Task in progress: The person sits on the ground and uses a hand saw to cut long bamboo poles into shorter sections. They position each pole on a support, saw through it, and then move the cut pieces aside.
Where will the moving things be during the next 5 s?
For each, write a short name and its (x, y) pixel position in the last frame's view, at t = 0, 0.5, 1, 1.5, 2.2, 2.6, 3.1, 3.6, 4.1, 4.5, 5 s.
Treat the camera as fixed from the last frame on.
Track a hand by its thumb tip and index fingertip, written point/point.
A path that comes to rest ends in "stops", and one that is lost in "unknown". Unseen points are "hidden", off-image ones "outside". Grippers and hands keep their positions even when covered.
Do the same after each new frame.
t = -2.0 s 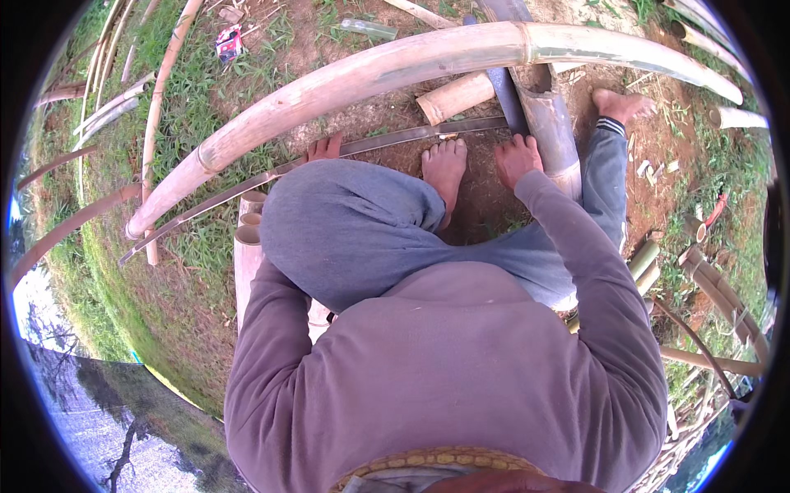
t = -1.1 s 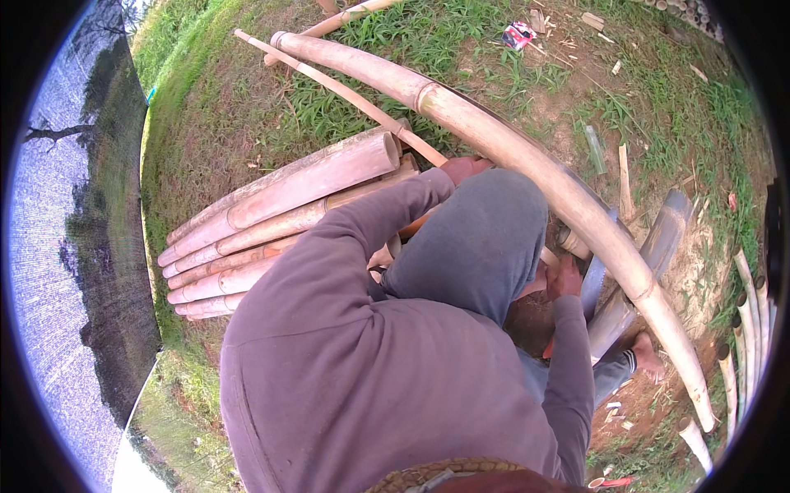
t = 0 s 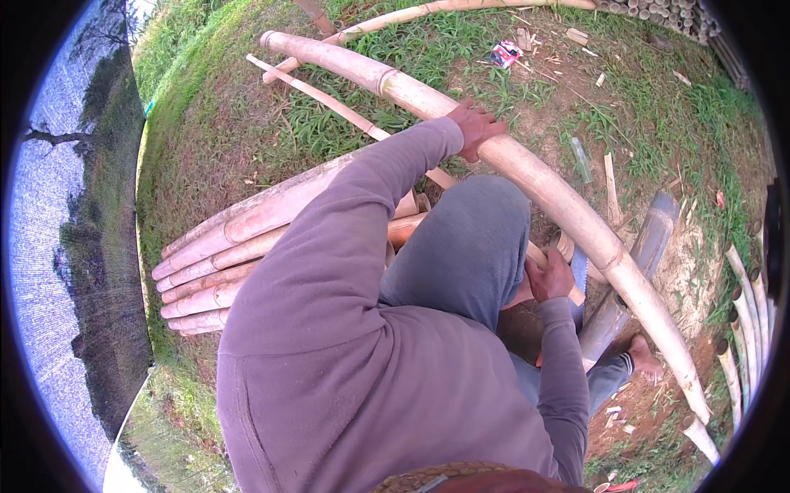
long thick pale bamboo pole: (525, 170) (511, 157) (527, 161) (535, 167) (594, 228) (601, 232) (589, 220) (603, 233) (618, 241) (619, 242) (620, 249)
thin split bamboo strip: (380, 134) (398, 125) (451, 137) (472, 149) (562, 212) (561, 216) (557, 207) (565, 215) (570, 219) stops
hand saw with orange handle: (578, 283) (578, 283) (578, 283) (578, 283) (578, 283) (555, 295) (548, 292) (554, 319) (623, 436) (652, 375) (650, 368)
left hand: (470, 156)/(500, 130) (467, 177)/(468, 126) (510, 189)/(515, 180) (533, 207)/(537, 201) (546, 216)/(560, 202) (535, 206)/(553, 195) (533, 200)/(549, 189) (539, 203)/(558, 194) (535, 198)/(553, 191) (529, 194)/(547, 185) (528, 196)/(547, 187)
right hand: (525, 259)/(542, 255) (560, 259)/(577, 254) (627, 320)/(639, 311) (634, 331)/(645, 322) (644, 315)/(659, 305) (533, 332)/(535, 332) (517, 337)/(528, 337) (530, 375)/(537, 370) (580, 478)/(580, 465) (624, 408)/(633, 409) (621, 406)/(631, 406)

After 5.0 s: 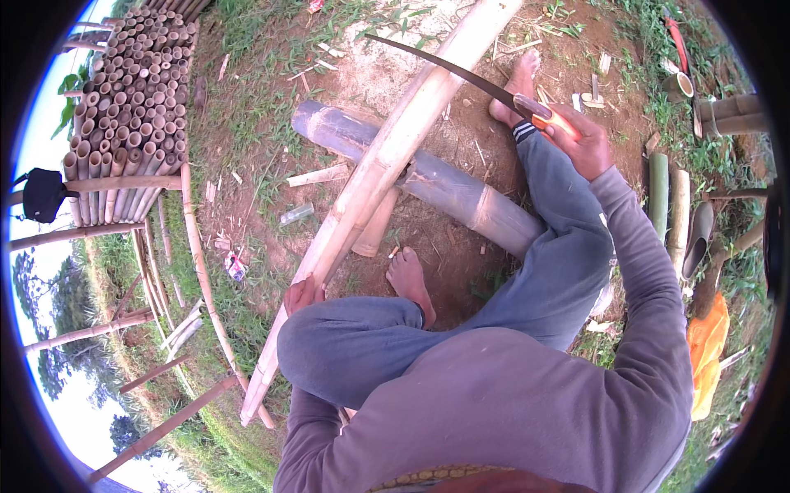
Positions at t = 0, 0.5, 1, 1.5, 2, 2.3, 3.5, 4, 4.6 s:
long thick pale bamboo pole: (377, 150) (376, 153) (377, 150) (375, 170) (371, 183) (357, 204) (371, 180) (383, 160) (377, 168)
thin split bamboo strip: (333, 243) (333, 246) (331, 251) (359, 289) stops
hand saw with orange handle: (491, 90) (483, 83) (466, 74) (551, 115) (468, 159) (377, 210) (358, 265) (385, 204) (615, 163)
left hand: (322, 289)/(309, 275) (322, 288)/(310, 274) (323, 289)/(308, 273) (339, 278)/(306, 255) (332, 282)/(304, 251) (313, 308)/(286, 289) (386, 208)/(356, 165) (403, 180)/(370, 148) (388, 202)/(352, 162)
right hand: (549, 128)/(549, 106) (541, 121)/(542, 98) (523, 107)/(524, 86) (593, 163)/(596, 143) (550, 194)/(554, 164) (488, 208)/(487, 174) (502, 237)/(511, 194) (515, 188)/(519, 162) (610, 202)/(620, 178)

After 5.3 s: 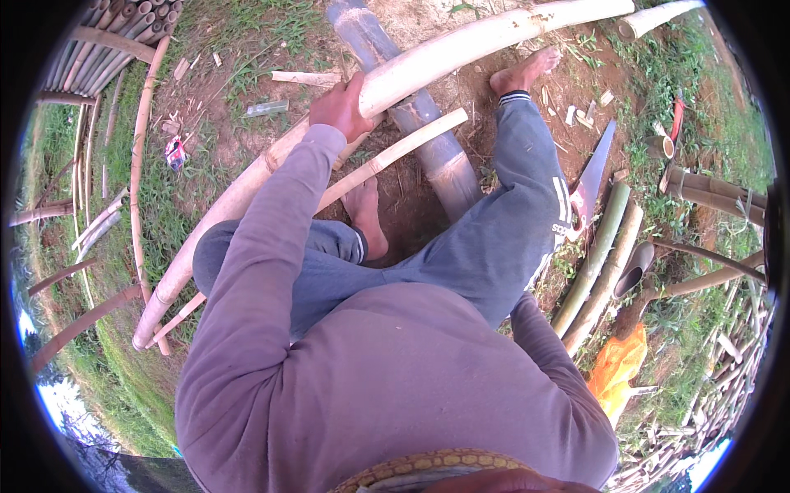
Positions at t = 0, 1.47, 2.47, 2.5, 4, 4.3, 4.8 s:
long thick pale bamboo pole: (377, 90) (352, 104) (338, 118) (336, 118) (364, 92) stops
hand saw with orange handle: (592, 176) (592, 176) (592, 176) (592, 176) (457, 102) (453, 103) (453, 109)
short gray bamboo log: (415, 113) (416, 115) (398, 133) stops
left hand: (369, 122)/(360, 75) (339, 146)/(326, 99) (324, 159)/(306, 110) (322, 161)/(305, 112) (403, 66)/(367, 63) stops
right hand: (534, 222)/(548, 211) (433, 176)/(464, 141) (569, 196)/(572, 200) (567, 195)/(570, 199) (494, 155)/(499, 129) (497, 161)/(499, 136) (498, 168)/(502, 142)

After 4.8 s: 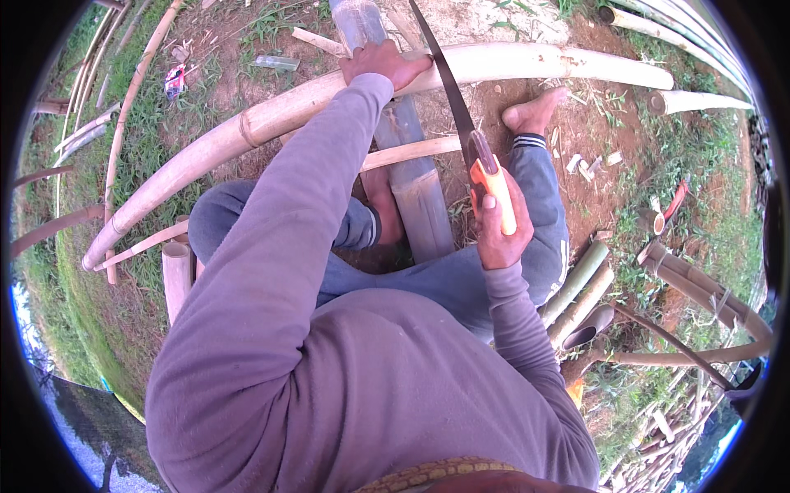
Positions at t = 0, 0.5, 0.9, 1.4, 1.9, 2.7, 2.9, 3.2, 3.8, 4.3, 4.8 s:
long thick pale bamboo pole: (377, 76) (383, 75) (381, 78) (369, 81) stops
hand saw with orange handle: (463, 121) (457, 85) (455, 76) (447, 62) (456, 61) (476, 151) (470, 127) (467, 118) (481, 153) (475, 130) (458, 82)
left hand: (430, 63)/(391, 50) (436, 63)/(396, 48) (436, 66)/(399, 50) (346, 115)/(339, 73) stops
right hand: (488, 194)/(501, 169) (483, 152)/(495, 134) (478, 138)/(489, 120) (465, 123)/(480, 103) (478, 118)/(488, 101) (488, 229)/(509, 201) (485, 202)/(501, 179) (484, 188)/(496, 164) (498, 234)/(512, 208) (493, 204)/(507, 181) (477, 136)/(489, 117)

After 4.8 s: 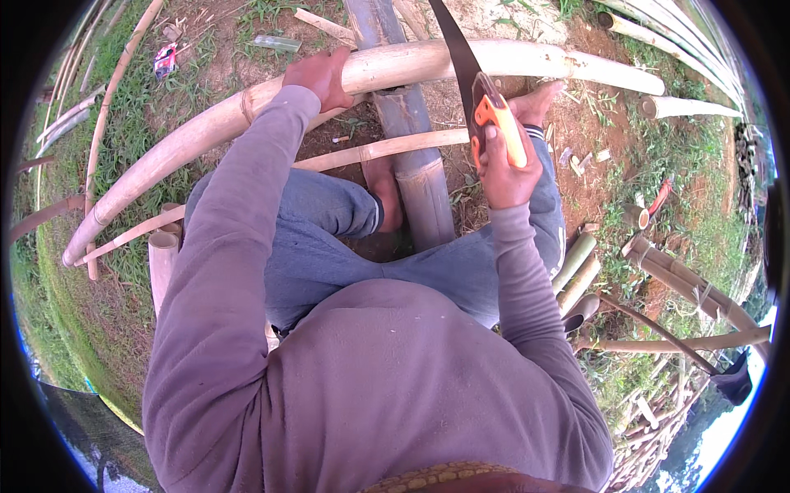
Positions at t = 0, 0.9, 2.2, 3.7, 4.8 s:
hand saw with orange handle: (468, 74) (462, 56) (462, 68) (484, 172) (481, 161)
left hand: (347, 97)/(343, 57) (349, 98)/(346, 60) (352, 97)/(358, 45) (353, 97)/(354, 59) (348, 96)/(353, 55)
right hand: (488, 127)/(498, 110) (478, 96)/(485, 84) (475, 133)/(492, 121) (497, 252)/(500, 249) (493, 239)/(497, 237)

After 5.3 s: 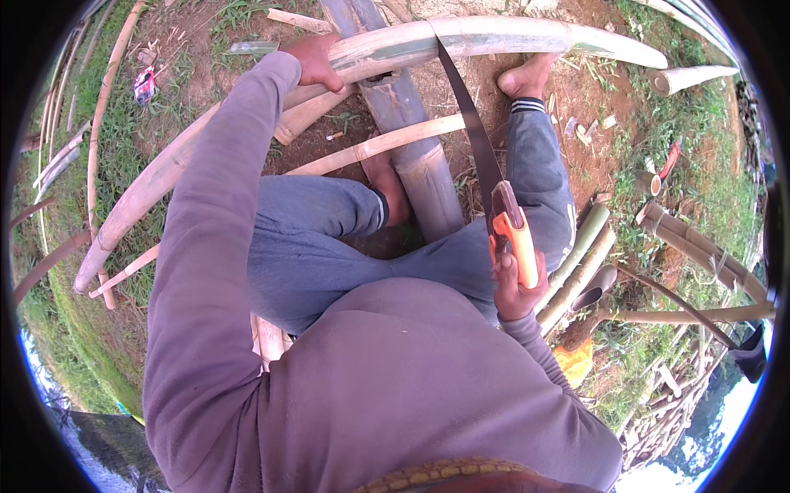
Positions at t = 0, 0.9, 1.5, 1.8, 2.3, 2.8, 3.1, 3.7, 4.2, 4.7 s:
hand saw with orange handle: (485, 160) (450, 48) (473, 125) (466, 101) (456, 76) (454, 64) (462, 100) (468, 102) (458, 79) (455, 69)
left hand: (337, 90)/(338, 50) (341, 87)/(341, 30) (334, 93)/(340, 45) (334, 87)/(339, 37) (332, 85)/(338, 35) (334, 85)/(344, 34) (335, 91)/(348, 44) (324, 94)/(332, 36) (325, 90)/(339, 36) (324, 90)/(339, 40)
right hand: (500, 240)/(506, 238) (463, 94)/(472, 95) (502, 208)/(505, 204) (495, 173)/(495, 175) (481, 139)/(483, 142) (474, 117)/(476, 124) (488, 173)/(489, 173) (493, 168)/(497, 174) (482, 146)/(485, 148) (474, 126)/(477, 131)

